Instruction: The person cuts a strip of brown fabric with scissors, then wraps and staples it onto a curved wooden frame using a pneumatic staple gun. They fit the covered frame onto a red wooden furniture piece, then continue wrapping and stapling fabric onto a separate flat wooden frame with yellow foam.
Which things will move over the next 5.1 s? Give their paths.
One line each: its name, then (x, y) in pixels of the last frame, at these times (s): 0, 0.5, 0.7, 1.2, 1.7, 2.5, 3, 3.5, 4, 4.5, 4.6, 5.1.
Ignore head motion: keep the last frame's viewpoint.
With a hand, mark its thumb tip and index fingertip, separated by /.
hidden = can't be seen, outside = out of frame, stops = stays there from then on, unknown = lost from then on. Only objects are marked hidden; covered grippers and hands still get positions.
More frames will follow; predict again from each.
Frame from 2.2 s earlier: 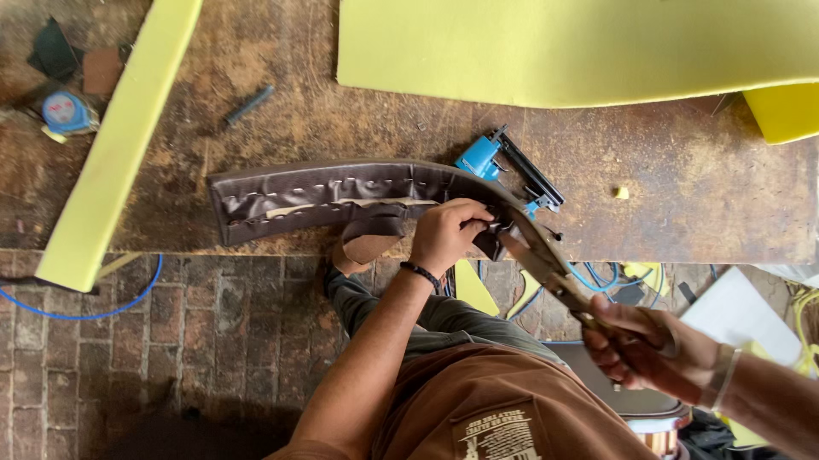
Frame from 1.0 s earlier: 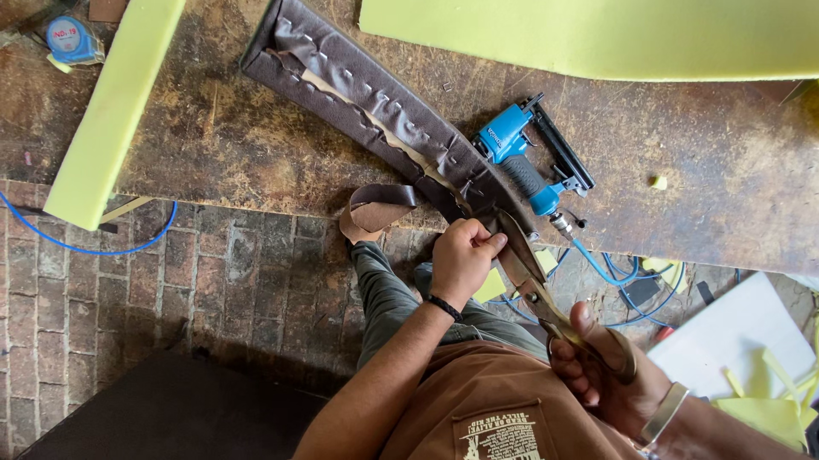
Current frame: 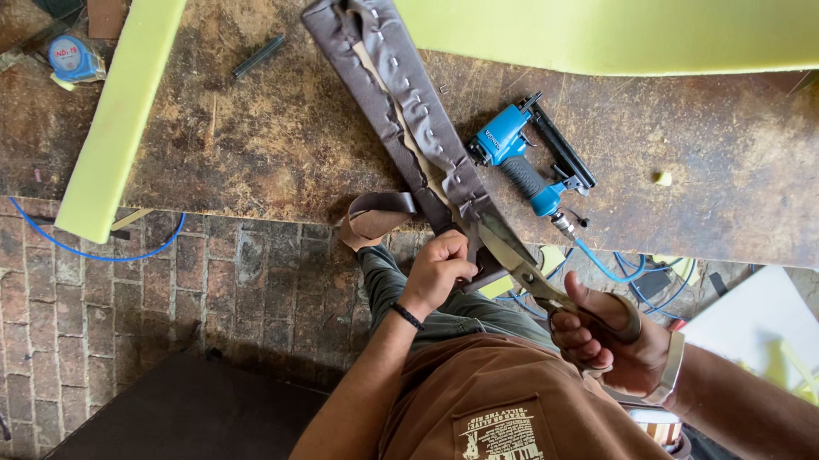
large metal scissors: (535, 282) (528, 285) (517, 291) (519, 286) (503, 280) (521, 280) (516, 295) (512, 276) (503, 277) (498, 273) (498, 277) (506, 281)
curved frame covered in brown fabric: (416, 134) (424, 131) (417, 135) (415, 143) (425, 142) (428, 138) (435, 145) (400, 144) (403, 138) (408, 134) (407, 136) (421, 139)
left hand: (470, 268)/(450, 269) (460, 269)/(445, 272) (437, 262)/(433, 268) (430, 271)/(415, 273) (415, 247)/(406, 258) (417, 189)/(401, 189) (409, 232)/(397, 232) (436, 218)/(430, 224) (439, 217)/(435, 225) (440, 219)/(435, 222) (439, 219)/(436, 223) (433, 216)/(432, 220)
right hand: (579, 280)/(588, 328) (574, 281)/(588, 322) (557, 295)/(578, 330) (557, 285)/(575, 322) (541, 289)/(560, 323) (541, 315)/(554, 330) (558, 296)/(576, 341) (552, 284)/(563, 327) (532, 291)/(548, 322) (524, 286)/(541, 320) (523, 291)/(542, 322) (539, 289)/(550, 329)

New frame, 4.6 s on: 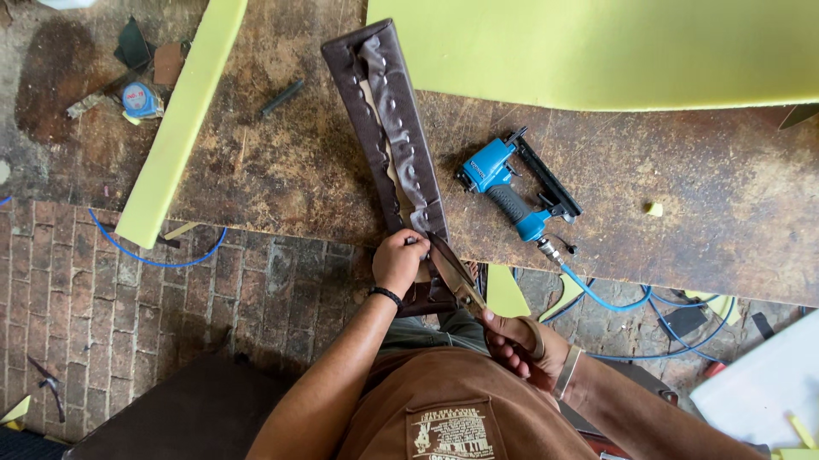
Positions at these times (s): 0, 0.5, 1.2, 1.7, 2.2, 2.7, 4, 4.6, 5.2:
large metal scissors: (468, 296) (477, 300) (466, 297) (469, 288) (465, 288) (471, 279) (459, 284) (439, 255) (433, 244)
curved frame covered in brown fabric: (399, 166) (412, 169) (407, 168) (416, 169) (425, 173) (414, 164) (422, 176) stops
left hand: (426, 241)/(424, 244) (420, 238)/(421, 241) (421, 243)/(424, 247) (424, 241)/(427, 248) (412, 230)/(416, 237) (418, 235)/(420, 243) (423, 218)/(395, 197) (422, 204)/(421, 212) (420, 205)/(412, 217)
right hand: (490, 310)/(508, 341) (507, 309)/(517, 349) (486, 310)/(500, 342) (491, 306)/(494, 335) (493, 307)/(489, 338) (495, 296)/(493, 326) (486, 304)/(479, 331) (441, 293)/(444, 313) (431, 272)/(431, 289)

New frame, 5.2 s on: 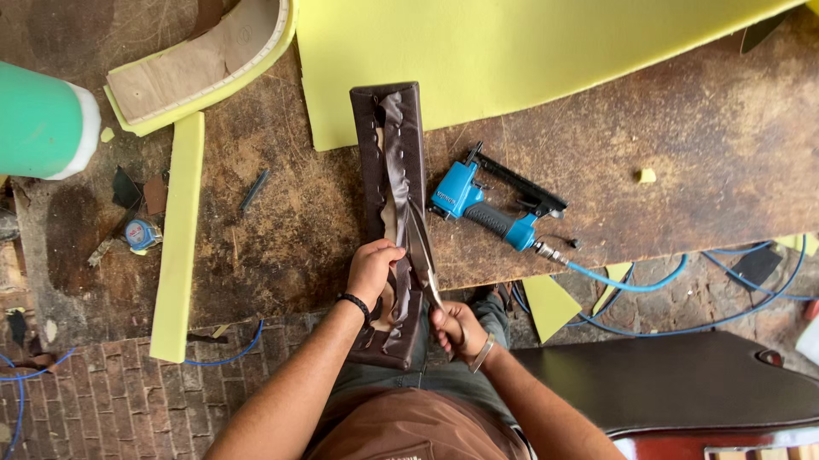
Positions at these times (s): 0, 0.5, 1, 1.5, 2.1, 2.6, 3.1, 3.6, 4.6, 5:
large metal scissors: (430, 282) (417, 265) (417, 272) (406, 284) (397, 278) (407, 272) (422, 264) (430, 263) (420, 236) (303, 206)
curved frame covered in brown fabric: (394, 224) (386, 225) (389, 239) (381, 242) (375, 255) (385, 255) (388, 258) (390, 257) (386, 241) (386, 241)
long thin brown fabric strip: (397, 258) (385, 249) (385, 262) (385, 249) (384, 251) (393, 247) (404, 244) (401, 248) (236, 260) (165, 289)
left hand: (403, 250)/(398, 264) (388, 256)/(383, 268) (384, 266)/(366, 273) (401, 201)/(387, 192) (400, 226)/(398, 232) (407, 231)/(398, 236) (407, 243)/(395, 248) (397, 260)/(388, 253) (163, 241)/(171, 246) (57, 315)/(55, 308)
right hand: (436, 312)/(443, 327) (429, 295)/(430, 313) (428, 301)/(427, 316) (410, 315)/(404, 334) (384, 305)/(385, 317) (393, 300)/(390, 309) (409, 293)/(402, 300) (414, 297)/(410, 306) (429, 270)/(451, 290) (319, 230)/(340, 240)

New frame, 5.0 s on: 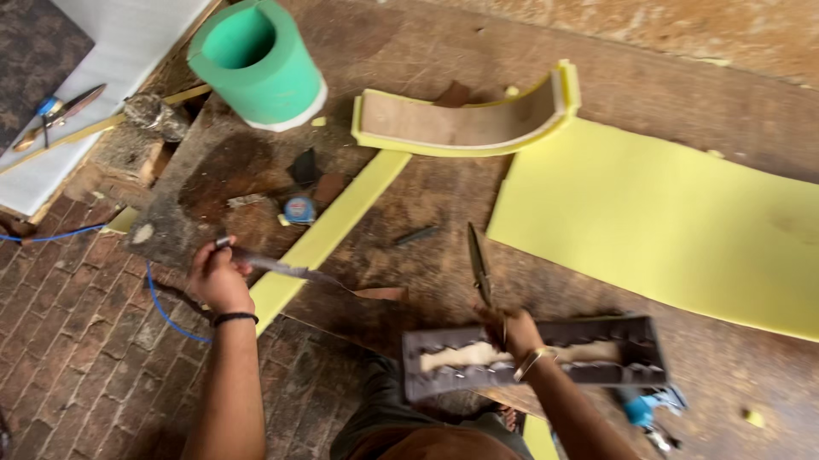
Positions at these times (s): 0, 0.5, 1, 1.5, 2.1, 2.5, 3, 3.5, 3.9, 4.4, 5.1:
large metal scissors: (484, 284) (425, 205) (422, 210) (442, 222) (480, 458) outside (470, 443) (487, 427) outside (517, 459) (439, 300)
curved frame covered in brown fabric: (537, 358) (537, 358) (537, 358) (537, 358) (541, 353) (544, 358) (548, 353) (546, 316) (545, 316) (542, 315) (459, 214)
long thin brown fabric strip: (307, 273) (301, 268) (294, 262) stops
left hand: (222, 245)/(225, 238) (295, 216)/(288, 191) (298, 224)/(306, 190) (405, 300)/(408, 300) (421, 354)/(424, 344) (418, 347)/(425, 340) (432, 330)/(427, 316) (437, 320)/(428, 322) (436, 327)/(426, 328) (445, 346)/(447, 352) (387, 275)/(375, 237)
right hand: (477, 307)/(485, 324) (404, 243)/(428, 237) (411, 268)/(419, 262) (433, 254)/(451, 253) outside outside outside (479, 452)/outside outside outside (417, 329)/(426, 342)

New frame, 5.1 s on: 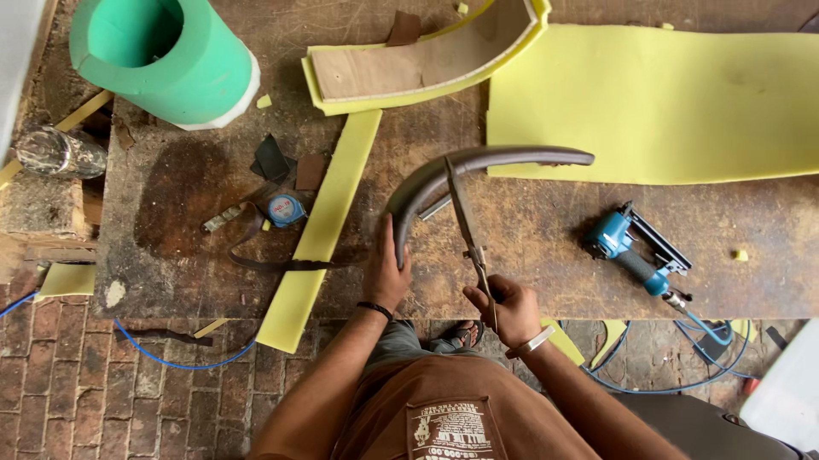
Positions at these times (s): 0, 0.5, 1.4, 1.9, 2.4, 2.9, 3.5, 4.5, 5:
large metal scissors: (475, 253) (337, 188) (333, 181) (333, 181) hidden hidden hidden hidden hidden
curved frame covered in brown fabric: (461, 161) (475, 206) (621, 185) (715, 247) (779, 375) (812, 446) (783, 423) (754, 415) (684, 385)
left hand: (408, 245)/(386, 213) (403, 291)/(407, 262) (552, 256)/(525, 176) (623, 232)/(632, 277) (713, 328)/(680, 360) (763, 409)/(721, 419) (730, 397)/(699, 408) (708, 386)/(680, 398) (637, 360)/(616, 366)
right hand: (467, 288)/(477, 296) (325, 214)/(332, 215) (614, 227)/(686, 182) (656, 325)/(659, 312) (674, 399)/(676, 393) outside outside outside outside

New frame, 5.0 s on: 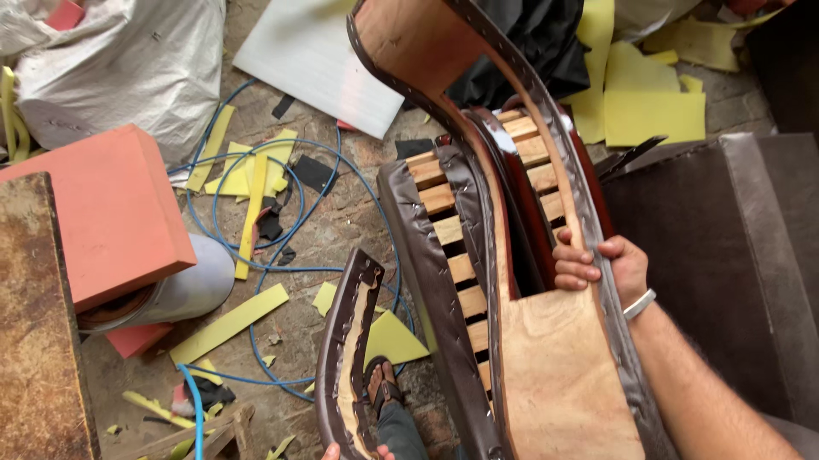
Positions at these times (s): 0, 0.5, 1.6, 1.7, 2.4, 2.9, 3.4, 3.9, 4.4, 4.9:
curved frame covered in brown fabric: (346, 355) hidden (326, 351) (330, 347) (359, 242) (449, 203) (438, 186) (415, 191) (442, 221) (428, 220)
glossy red wooden armrest panel: (550, 307) (525, 333) (491, 311) (489, 311) (498, 325) stops
right hand: (607, 245)/(574, 236) (588, 282)/(554, 267) (417, 290)/(442, 260) (417, 290)/(442, 260) (430, 290)/(431, 266) (467, 259)/(491, 224) (456, 246)/(468, 219) (502, 241)/(515, 246) (474, 273)/(491, 298) (455, 262)/(485, 291)

